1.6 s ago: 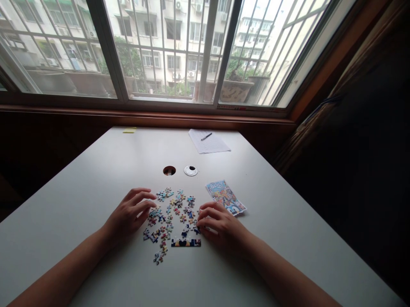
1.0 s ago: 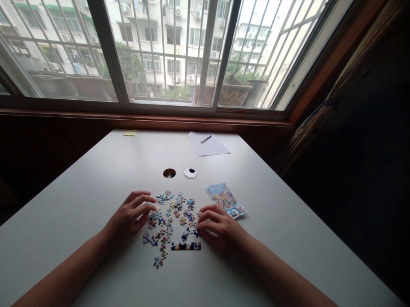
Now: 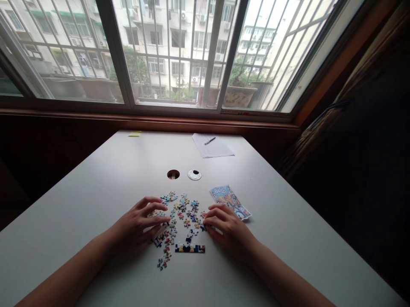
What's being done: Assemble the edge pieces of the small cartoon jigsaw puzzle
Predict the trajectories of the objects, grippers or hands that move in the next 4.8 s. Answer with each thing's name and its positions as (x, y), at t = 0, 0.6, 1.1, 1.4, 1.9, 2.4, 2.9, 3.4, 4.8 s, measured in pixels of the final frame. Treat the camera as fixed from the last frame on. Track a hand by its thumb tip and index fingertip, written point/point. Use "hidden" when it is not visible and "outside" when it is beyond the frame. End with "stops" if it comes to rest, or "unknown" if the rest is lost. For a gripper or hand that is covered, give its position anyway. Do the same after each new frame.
assembled strip of puzzle edge pieces: (190, 249) (190, 249) (190, 249) (190, 248) (185, 238) (187, 242) (189, 246) (192, 248) (192, 252)
dark blue puzzle piece: (200, 232) (200, 232) (200, 232) (200, 232) (200, 232) (200, 232) (200, 232) (200, 232) (193, 240)
left hand: (157, 224)/(171, 221) (159, 228)/(171, 224) (161, 242)/(177, 238) (167, 255)/(184, 247) (164, 245)/(180, 238) (165, 250)/(182, 242) (166, 256)/(184, 248) (168, 258)/(185, 247) (168, 263)/(186, 256)
right hand: (208, 227)/(204, 226) (205, 239)/(194, 232) (205, 237)/(195, 229) (203, 243)/(193, 235) (213, 227)/(205, 222) (207, 228)/(204, 225) (205, 229)/(200, 226) (205, 228)/(203, 227) (200, 242)/(190, 240)

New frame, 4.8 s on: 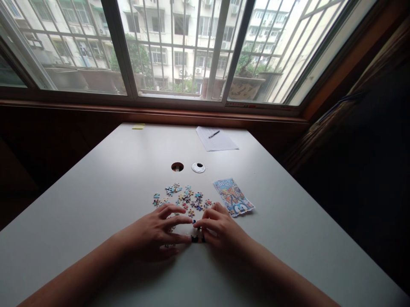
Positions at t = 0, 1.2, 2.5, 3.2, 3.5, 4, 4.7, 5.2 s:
assembled strip of puzzle edge pieces: (197, 240) (199, 238) (201, 241) (200, 239) (200, 239) (199, 241) (201, 249) (200, 254)
dark blue puzzle piece: (199, 228) (197, 231) (198, 232) (199, 228) (198, 228) (197, 230) (199, 235) (199, 239)
right hand: (204, 230)/(195, 228) (201, 227)/(199, 228) (201, 230)/(201, 230) (202, 227)/(201, 229) (208, 224)/(205, 225) (205, 230)/(198, 227) (201, 235)/(199, 235) (203, 235)/(201, 239)

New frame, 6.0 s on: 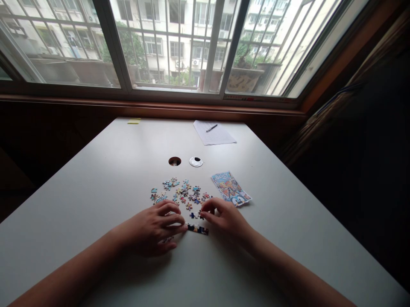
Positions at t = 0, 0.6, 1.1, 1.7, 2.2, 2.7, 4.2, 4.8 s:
dark blue puzzle piece: (201, 216) (195, 221) (206, 206) (206, 211) (204, 212) (204, 212) (199, 213) (199, 213)
left hand: (175, 244)/(192, 231) (176, 248)/(194, 231) (172, 230)/(186, 223) (155, 196)/(156, 205) (153, 195)/(154, 203) stops
right hand: (202, 214)/(202, 214) (196, 218)/(197, 218) (209, 202)/(210, 203) (208, 208)/(208, 209) (210, 207)/(208, 207) (208, 208)/(206, 208) (206, 211)/(203, 211) (206, 211)/(203, 211)

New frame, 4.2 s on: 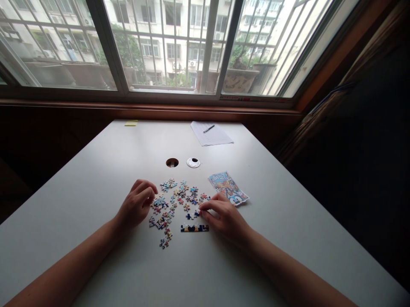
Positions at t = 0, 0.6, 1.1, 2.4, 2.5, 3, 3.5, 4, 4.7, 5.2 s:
right hand: (203, 212)/(200, 212) (204, 212)/(200, 212) (204, 212)/(200, 211) (204, 212)/(200, 212) (204, 212)/(199, 212) (209, 206)/(203, 204) (205, 210)/(200, 210) (205, 211)/(199, 210) (207, 209)/(200, 208) (215, 199)/(209, 197)

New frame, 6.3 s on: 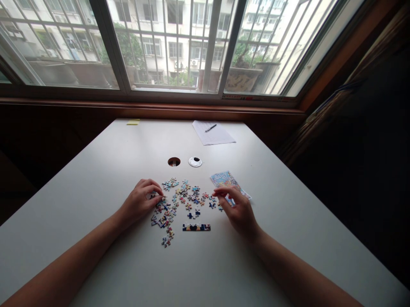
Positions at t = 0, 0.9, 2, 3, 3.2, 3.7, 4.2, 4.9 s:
orange multicolored puzzle piece: hidden hidden (231, 207) (226, 211) (224, 212) (222, 216) (222, 219) (218, 220)
left hand: (161, 196)/(162, 197) (170, 214)/(174, 216) (148, 182)/(151, 177) (150, 184)/(153, 179) stops
right hand: (220, 196)/(215, 193) (222, 195)/(217, 193) (229, 196)/(226, 198) (227, 210)/(225, 211) (226, 212)/(224, 213) (225, 214)/(223, 217) (224, 215)/(222, 218) (221, 221)/(218, 220)

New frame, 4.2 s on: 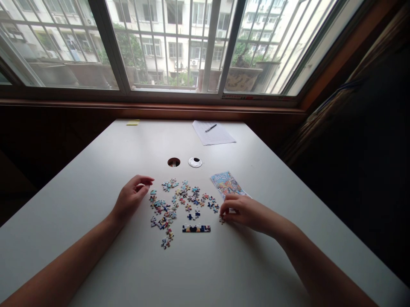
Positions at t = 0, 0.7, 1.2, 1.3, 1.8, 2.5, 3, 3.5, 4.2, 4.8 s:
orange multicolored puzzle piece: (222, 220) (218, 221) (216, 219) (214, 218) (212, 217) stops
right hand: (224, 216)/(222, 219) (221, 222)/(218, 222) (217, 220)/(216, 219) (216, 219)/(215, 218) (213, 217)/(211, 217) (212, 217)/(211, 216) (212, 216)/(211, 216) (212, 217)/(211, 216) (212, 216)/(211, 216) (218, 205)/(217, 206)

